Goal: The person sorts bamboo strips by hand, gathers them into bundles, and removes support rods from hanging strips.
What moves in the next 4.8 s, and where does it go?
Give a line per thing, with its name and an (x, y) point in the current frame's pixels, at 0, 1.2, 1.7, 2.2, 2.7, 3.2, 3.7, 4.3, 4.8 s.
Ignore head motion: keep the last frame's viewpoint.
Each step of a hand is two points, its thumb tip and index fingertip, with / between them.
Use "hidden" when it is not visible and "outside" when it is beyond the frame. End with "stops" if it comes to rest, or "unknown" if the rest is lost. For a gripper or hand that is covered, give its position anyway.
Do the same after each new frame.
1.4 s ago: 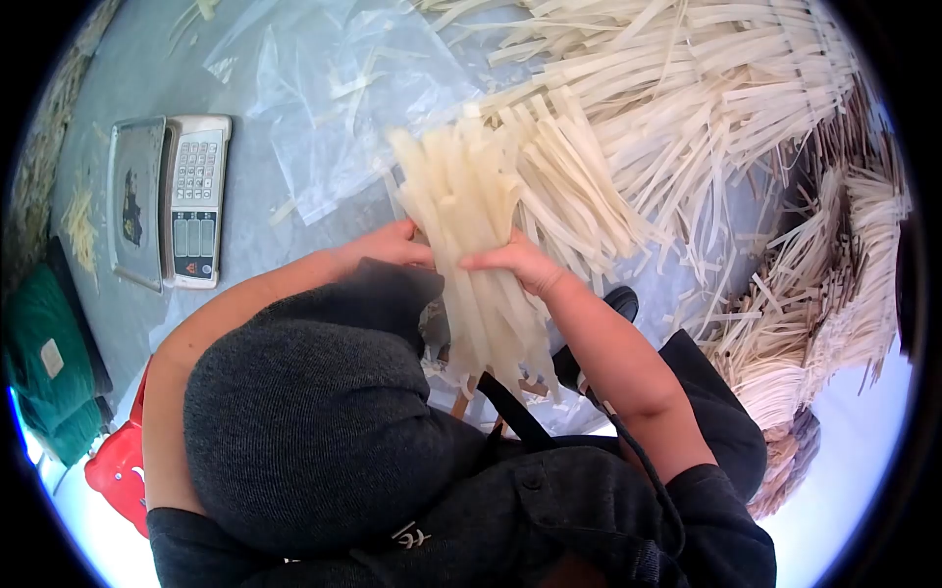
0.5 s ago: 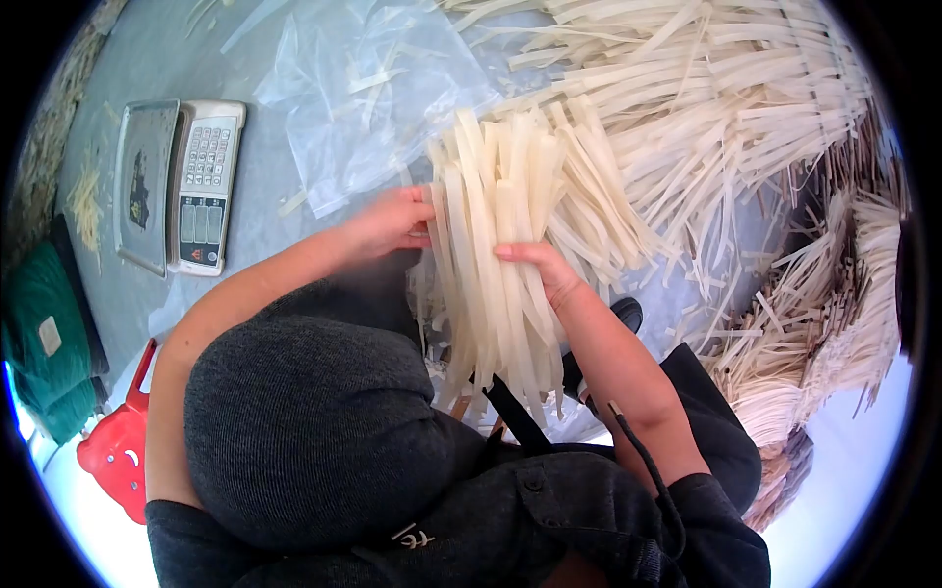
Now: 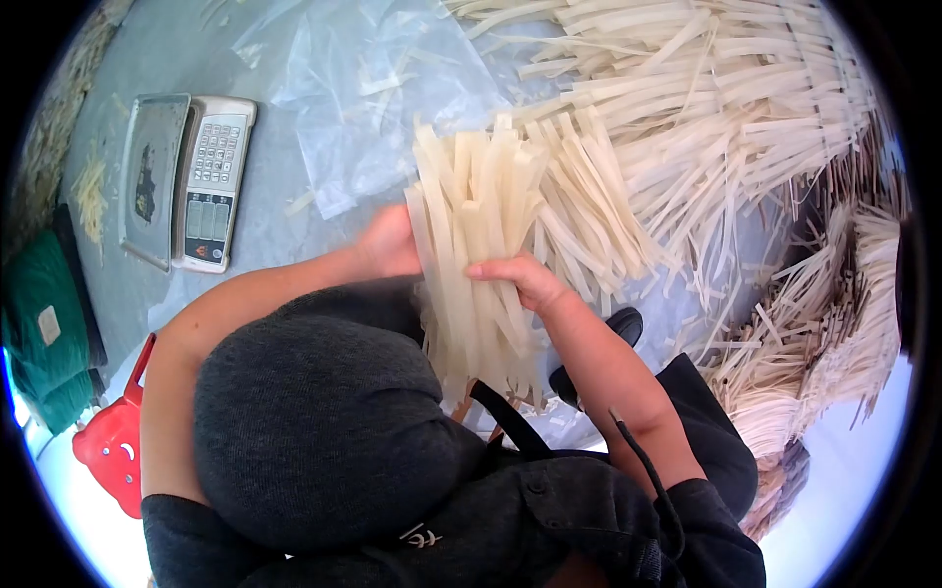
large bundle of pale strips: (475, 253) (519, 247) (500, 249) (511, 242) (516, 242) (461, 233) (441, 202) (438, 203) (444, 229)
clear plastic bag: (383, 96) (383, 96) (383, 96) (383, 96) (378, 88) (368, 61) (360, 58) (330, 53) (343, 58)
left hand: (437, 193)/(470, 199) (476, 231)/(487, 236) (464, 234)/(460, 227) (437, 215)/(448, 195) (375, 164)/(386, 143) (362, 151)/(374, 123) (359, 188)/(375, 156) (344, 157)/(345, 113) (341, 155)/(357, 120)
right hand: (474, 272)/(461, 241) (525, 252)/(495, 237) (509, 257)/(479, 238) (519, 246)/(491, 226) (523, 248)/(496, 230) (453, 236)/(451, 203) (427, 192)/(425, 175) (455, 220)/(470, 186) (442, 220)/(447, 183)

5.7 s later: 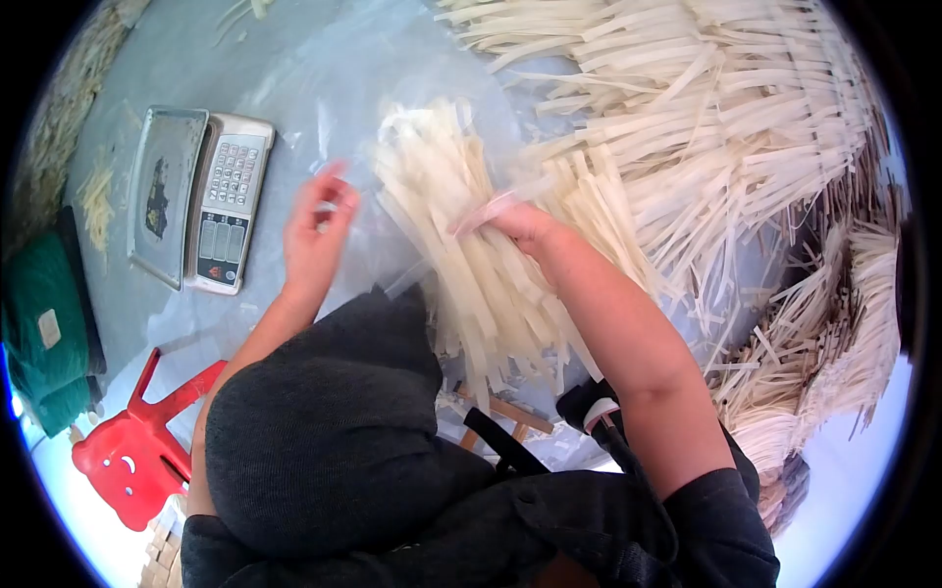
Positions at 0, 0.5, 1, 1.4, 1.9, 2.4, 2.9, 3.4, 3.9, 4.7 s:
large bundle of pale strips: (459, 243) (401, 235) (415, 224) (407, 242) (430, 257) (441, 270) stops
small bundle of pale strips: (596, 218) (596, 218) (596, 218) (596, 218) (596, 218) (587, 226) (580, 226) (580, 231) (566, 235) (565, 239)
clear plastic bag: (397, 132) (370, 141) (379, 144) (385, 159) (396, 154) (385, 149) stops
left hand: (355, 211)/(339, 176) (407, 249)/(417, 255) (318, 154)/(325, 160) (353, 136)/(349, 140) (353, 152)/(354, 131) (451, 234)/(456, 213) (472, 237)/(492, 210) (464, 254)/(466, 243) (473, 259)/(469, 240) (471, 259)/(470, 242)
right hand: (455, 236)/(446, 221) (377, 232)/(376, 195) (429, 214)/(467, 165) (414, 235)/(430, 187) (437, 253)/(448, 213) (584, 251)/(640, 212) (570, 256)/(631, 210) (573, 254)/(627, 210) (531, 271)/(594, 220) (553, 277)/(593, 221)

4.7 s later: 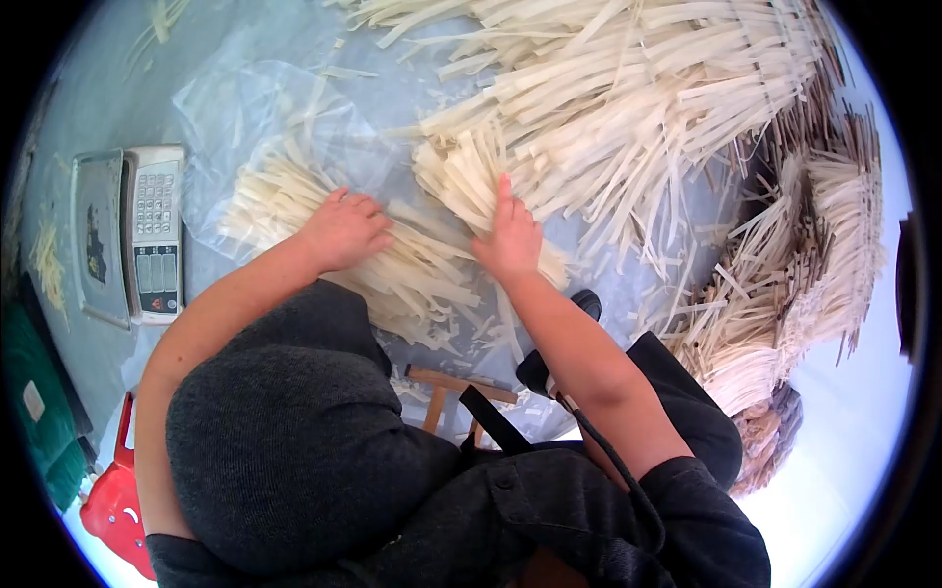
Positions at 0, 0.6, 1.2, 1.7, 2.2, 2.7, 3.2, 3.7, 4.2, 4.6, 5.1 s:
small bundle of pale strips: (486, 203) (477, 213) (474, 225) (480, 231) (529, 200) (398, 238) (375, 222) (358, 212) (351, 199) (379, 196) (363, 178)
clear plastic bag: (280, 147) (280, 147) (280, 147) (280, 147) (279, 140) (256, 133) (236, 134) (224, 133) (238, 134) (269, 143) (281, 135)
left hand: (385, 241)/(384, 224) (385, 243)/(387, 226) (383, 247)/(385, 231) (381, 243)/(385, 228) (322, 200)/(337, 180) (308, 173)/(316, 158) (307, 193)/(326, 169) (291, 186)/(303, 153) (322, 184)/(325, 145) (343, 212)/(346, 155) (347, 228)/(367, 152)
right hand: (479, 244)/(511, 179) (483, 249)/(494, 182) (468, 265)/(484, 195) (484, 259)/(482, 196) (522, 242)/(519, 179) (423, 274)/(397, 203) (380, 239)/(363, 169) (344, 211)/(348, 182) (304, 202)/(308, 169) (453, 177)/(457, 159) (476, 265)/(486, 248)

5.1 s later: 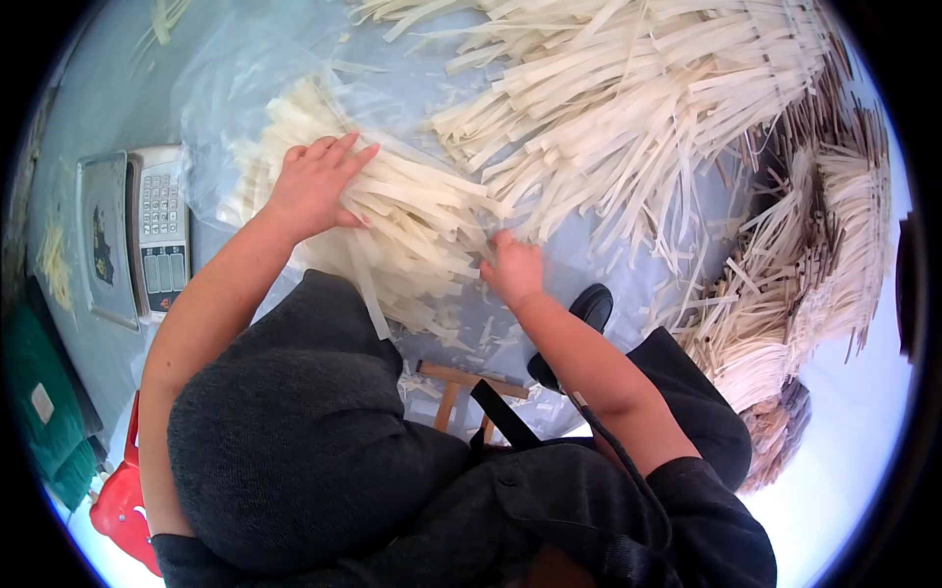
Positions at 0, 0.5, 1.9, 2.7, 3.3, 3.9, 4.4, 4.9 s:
large bundle of pale strips: (346, 253) (346, 253) (346, 253) (346, 253) (346, 253) (331, 235) (327, 225) (330, 233)
small bundle of pale strips: (386, 184) (386, 184) (386, 184) (386, 184) (386, 184) (364, 158) stops
clear plastic bag: (287, 132) (287, 132) (254, 144) (255, 148) (260, 150) (276, 155) (279, 162) (279, 169)
left hand: (356, 225)/(376, 148) (360, 220)/(366, 148) (294, 172)/(290, 164) (292, 190)/(292, 184) (268, 191)/(272, 179) (253, 120)/(247, 116) (275, 93)/(276, 93) (232, 182)/(238, 197)
right hand: (488, 260)/(498, 242) (488, 254)/(492, 260) (417, 241)/(427, 239) (376, 255)/(369, 240) (474, 225)/(474, 222) (471, 191)/(476, 186) (464, 171)/(468, 167) (451, 223)/(446, 232)

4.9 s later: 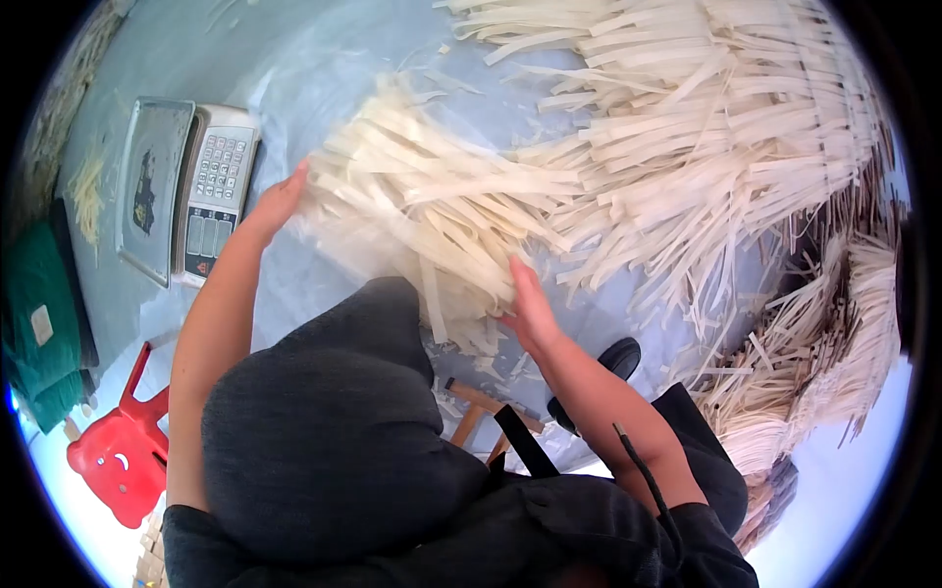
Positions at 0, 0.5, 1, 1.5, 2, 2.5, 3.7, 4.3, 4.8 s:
small bundle of pale strips: (449, 179) (430, 176) (417, 173) (427, 179) (425, 169) (436, 184) stops
clear plastic bag: (356, 165) (337, 170) (338, 179) (346, 180) (342, 166) (367, 176) (349, 185) stops
left hand: (308, 166)/(306, 182) (283, 161)/(285, 168) (281, 161)/(284, 153) (280, 203)/(293, 213) (312, 71)/(316, 73) (331, 76)/(332, 68) (672, 357)/(656, 332) (678, 385)/(663, 362) (661, 439)/(656, 406)
right hand: (521, 259)/(509, 264) (542, 183)/(547, 167) (449, 220)/(448, 201) (517, 281)/(505, 288) (550, 242)/(541, 243) (658, 276)/(652, 266) (721, 266)/(715, 267) (757, 256)/(749, 252) (751, 254)/(746, 258)

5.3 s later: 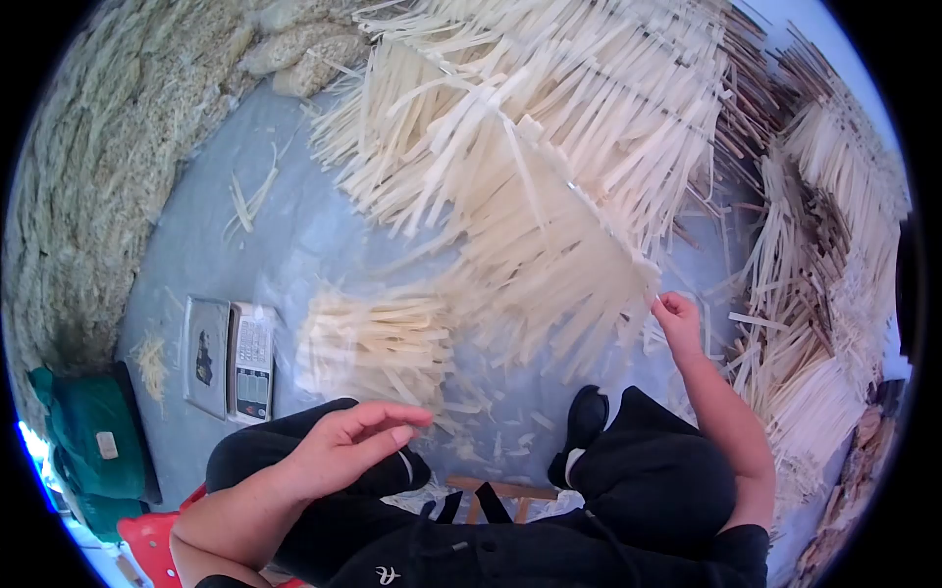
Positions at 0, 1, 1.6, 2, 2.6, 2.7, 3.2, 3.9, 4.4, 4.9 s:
metal rod with hanging strips: (530, 220) (541, 276) (542, 290) (546, 278) (561, 303) (574, 296) (590, 323) (590, 327) (559, 306) (539, 296)
left hand: (407, 439)/(425, 419) (414, 194)/(423, 159) (423, 226)/(416, 220) (430, 201)/(425, 190) (412, 242)/(412, 231) (435, 226)/(440, 212) (489, 273)/(487, 265) (535, 300)/(530, 290) (529, 244)/(522, 226) (621, 352)/(644, 330)
right hand: (651, 300)/(653, 311) (685, 384)/(692, 392) (685, 358)/(689, 350) (713, 352)/(719, 347) (705, 350)/(713, 344) (719, 351)/(727, 340) (705, 367)/(707, 356) (679, 365)/(679, 357) (646, 355)/(639, 356) (621, 352)/(622, 340)

